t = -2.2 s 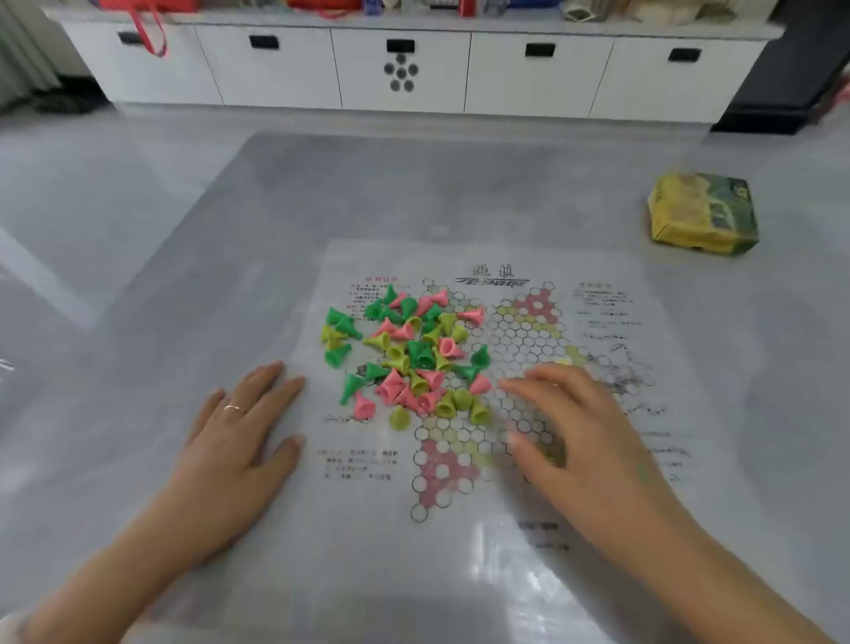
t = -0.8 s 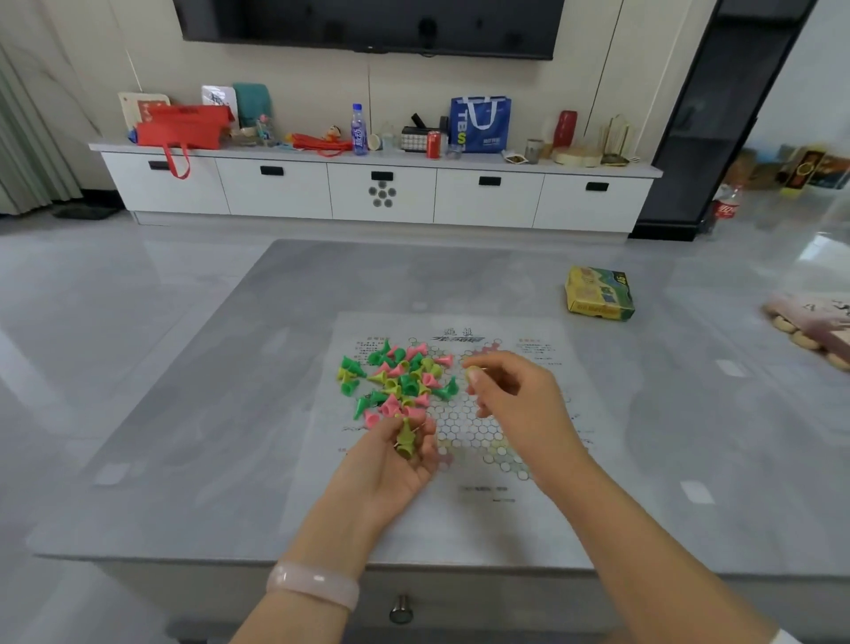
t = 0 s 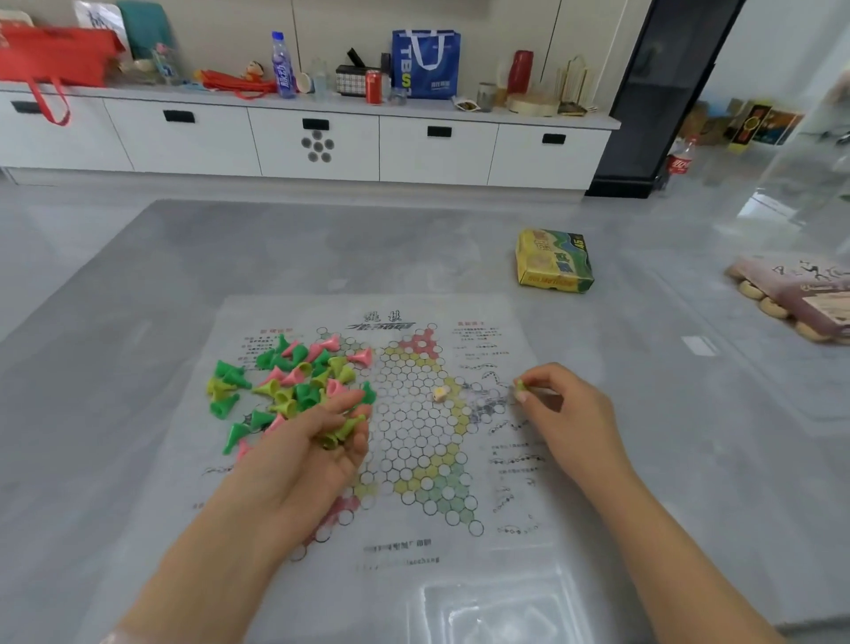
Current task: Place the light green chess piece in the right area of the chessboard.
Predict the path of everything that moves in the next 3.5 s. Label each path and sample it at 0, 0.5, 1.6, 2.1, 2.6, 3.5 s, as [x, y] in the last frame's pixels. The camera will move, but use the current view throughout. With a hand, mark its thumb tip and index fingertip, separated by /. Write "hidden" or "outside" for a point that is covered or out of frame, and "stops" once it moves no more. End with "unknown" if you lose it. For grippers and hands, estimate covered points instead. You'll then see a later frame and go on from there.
light green cone piece: hidden hidden [390, 439] [458, 385] [498, 405] [499, 404]
light green cone piece: hidden hidden hidden [353, 463] [355, 456] [356, 439]
handful of light green pieces: [340, 432] [315, 471] [369, 462] hidden hidden hidden
left hand: [350, 414]/[371, 393] [325, 446]/[339, 428] [380, 429]/[392, 401] [365, 430]/[377, 405] [363, 425]/[379, 408] [331, 394]/[368, 383]
right hand: [520, 391]/[515, 387] [519, 396]/[513, 392] [396, 436]/[386, 419] [476, 386]/[469, 386] [503, 397]/[497, 399] [353, 439]/[350, 431]

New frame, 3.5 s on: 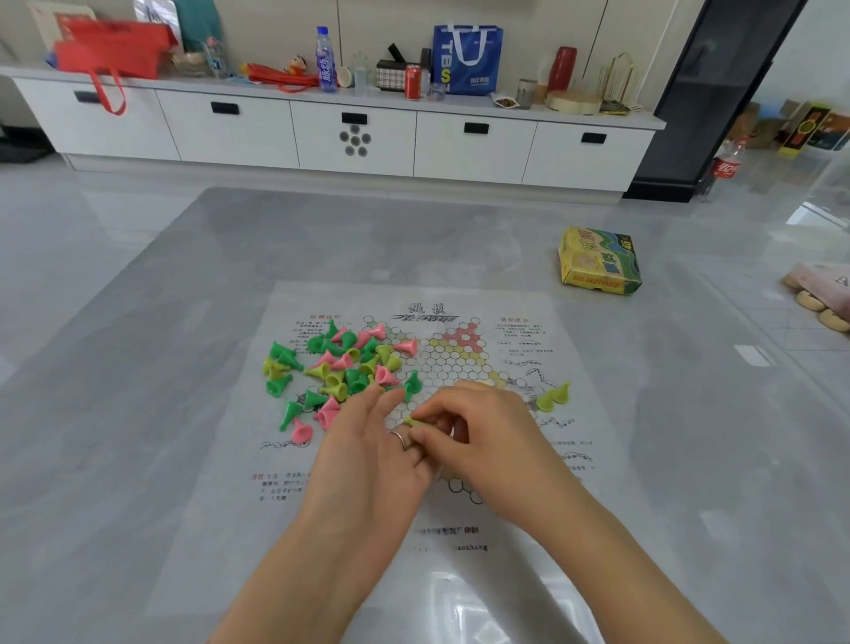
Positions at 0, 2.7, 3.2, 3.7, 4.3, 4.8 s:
light green cone piece: [409, 424] [535, 370] stops
handful of light green pieces: hidden [299, 356] hidden hidden [325, 344] [373, 353]
small cream die: [485, 386] [485, 386] [485, 386] [485, 386] [475, 384] [538, 375]
left hand: [389, 378]/[421, 371] [308, 329]/[311, 344] unknown
right hand: [407, 423]/[403, 416] [538, 359]/[534, 369] [548, 365]/[542, 376] [546, 366]/[541, 376] [468, 377]/[459, 371] [608, 353]/[605, 343]

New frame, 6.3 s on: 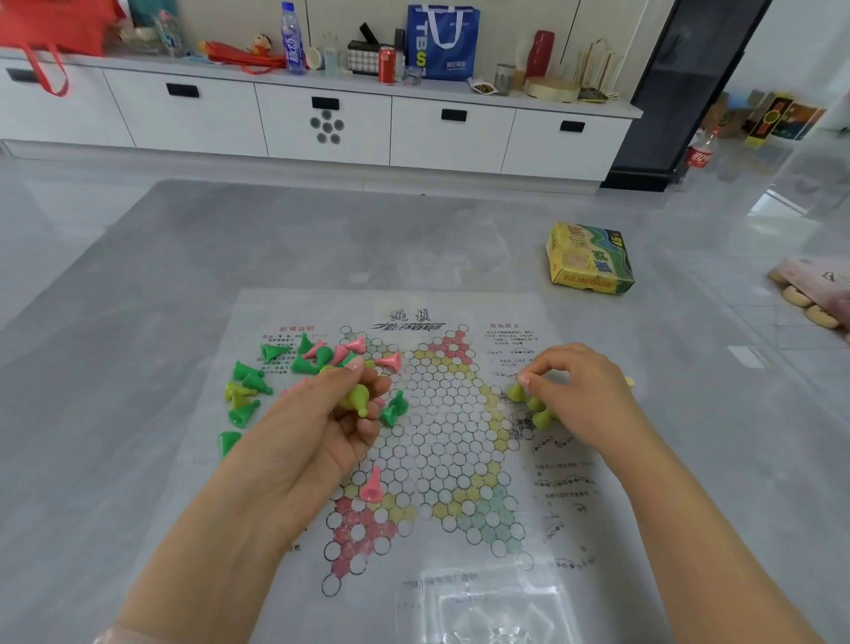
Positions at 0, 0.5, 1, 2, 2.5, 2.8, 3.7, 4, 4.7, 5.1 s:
light green cone piece: [357, 397] [368, 399] [384, 404] [522, 409] stops
handful of light green pieces: hidden hidden hidden [357, 401] [353, 402] [353, 403] [342, 394] [291, 390] [224, 381] [220, 379]
left hand: [363, 362]/[376, 376] [370, 364]/[382, 377] [385, 369]/[405, 387] [364, 376]/[381, 373] [360, 376]/[378, 370] [360, 377]/[378, 371] [351, 372]/[368, 363] [299, 370]/[317, 350] [228, 362]/[246, 343] [223, 361]/[240, 340]
right hand: [517, 374]/[518, 388] [519, 345]/[504, 345] [389, 419]/[381, 410] [525, 385]/[523, 396] [526, 388]/[524, 399] [523, 389]/[522, 400] [525, 392]/[518, 395] [494, 361]/[486, 369] [338, 397]/[328, 384] [327, 389]/[314, 369]

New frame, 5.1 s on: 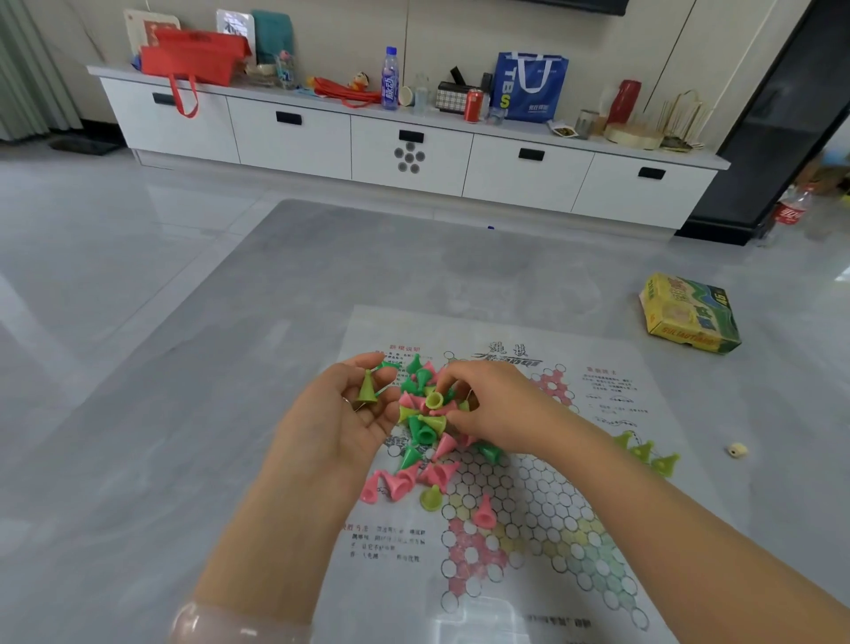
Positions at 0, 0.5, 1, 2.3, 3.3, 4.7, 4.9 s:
light green cone piece: [464, 406] [466, 418] [451, 390] [637, 484] hidden [637, 484] [637, 484]
light green cone piece: hidden hidden hidden hidden [553, 470] [602, 433] [600, 432]
handful of light green pieces: [368, 389] [369, 389] [436, 409] [486, 411] [521, 466] [451, 426] [446, 416]
left hand: [369, 373]/[390, 357] [371, 374]/[391, 357] [441, 378]/[469, 378] [514, 397]/[499, 402] [579, 469]/[553, 469] [469, 412]/[487, 405] [455, 408]/[478, 399]
right hand: [441, 411]/[429, 389] [454, 419]/[424, 386] [458, 390]/[437, 376] [636, 476]/[638, 474] [561, 467]/[557, 474] [608, 411]/[601, 411] [606, 412]/[601, 402]

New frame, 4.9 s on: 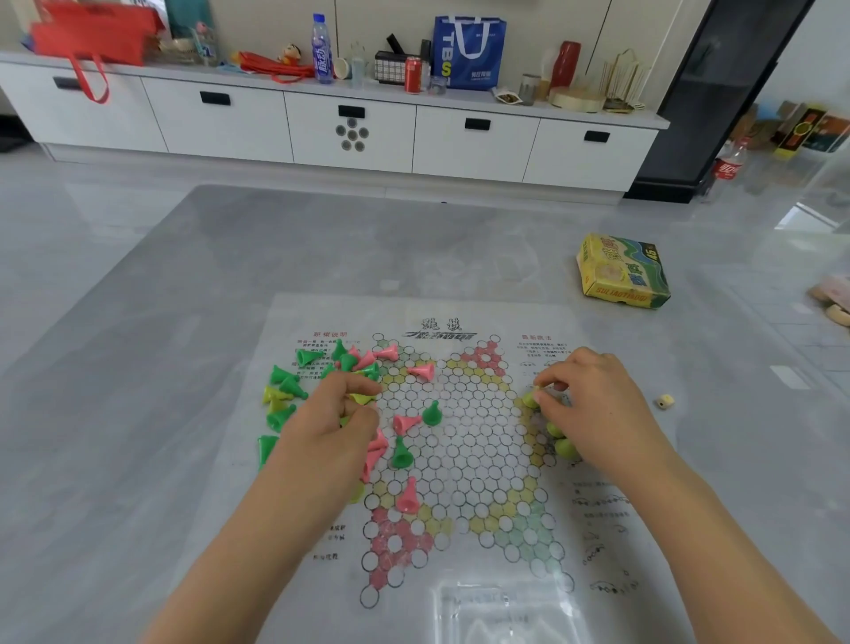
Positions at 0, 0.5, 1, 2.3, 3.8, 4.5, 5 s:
light green cone piece: hidden hidden hidden hidden [570, 330] [535, 411] [536, 419]
handful of light green pieces: [356, 402] [245, 369] [219, 382] [182, 426] [265, 382] hidden hidden
left hand: [366, 393]/[389, 380] [249, 368]/[252, 345] [209, 369]/[217, 340] [201, 385]/[210, 378] [295, 376]/[288, 371] [420, 406]/[419, 390] [412, 403]/[418, 386]
right hand: [535, 379]/[532, 369] [402, 385]/[379, 377] [340, 402]/[333, 391] [238, 354]/[224, 356] [589, 316]/[571, 322] [543, 397]/[543, 400] [542, 404]/[540, 404]

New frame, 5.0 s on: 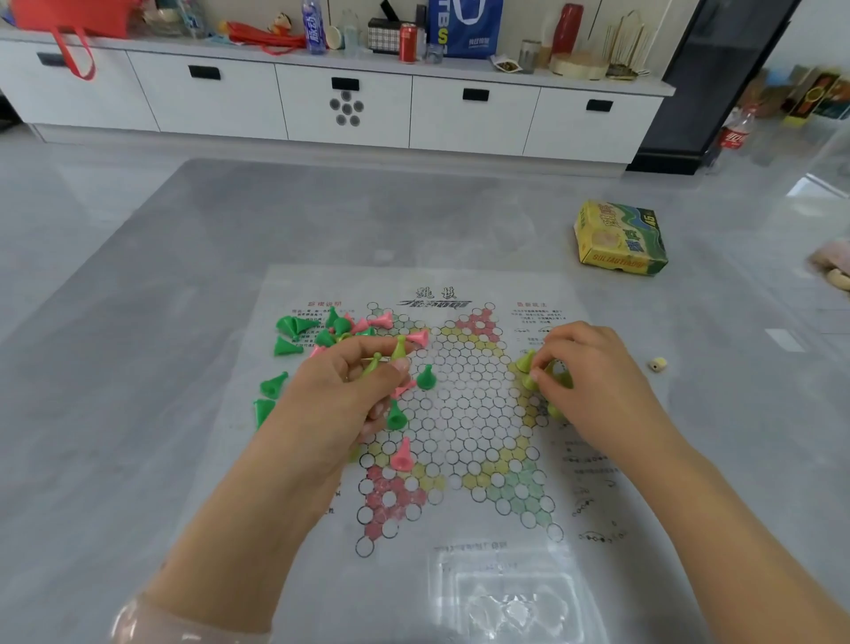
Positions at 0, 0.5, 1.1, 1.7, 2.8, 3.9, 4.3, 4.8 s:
light green cone piece: [398, 351] [398, 350] [405, 354] [404, 354] [546, 374] [535, 398] [535, 397] hidden
light green cone piece: [372, 364] [372, 365] [373, 372] [372, 373] hidden [426, 368] [437, 375] [452, 397]
left hand: [404, 363]/[409, 347] [408, 364]/[412, 346] [414, 368]/[416, 354] [414, 369]/[414, 354] [405, 382]/[441, 355] [420, 378]/[430, 363] [435, 383]/[446, 372] [446, 390]/[446, 363]
right hand: [535, 367]/[533, 367] [531, 372]/[530, 366] [534, 368]/[532, 366] [534, 372]/[532, 365] [551, 354]/[548, 361] [537, 378]/[534, 383] [541, 361]/[534, 369] [470, 379]/[452, 379]

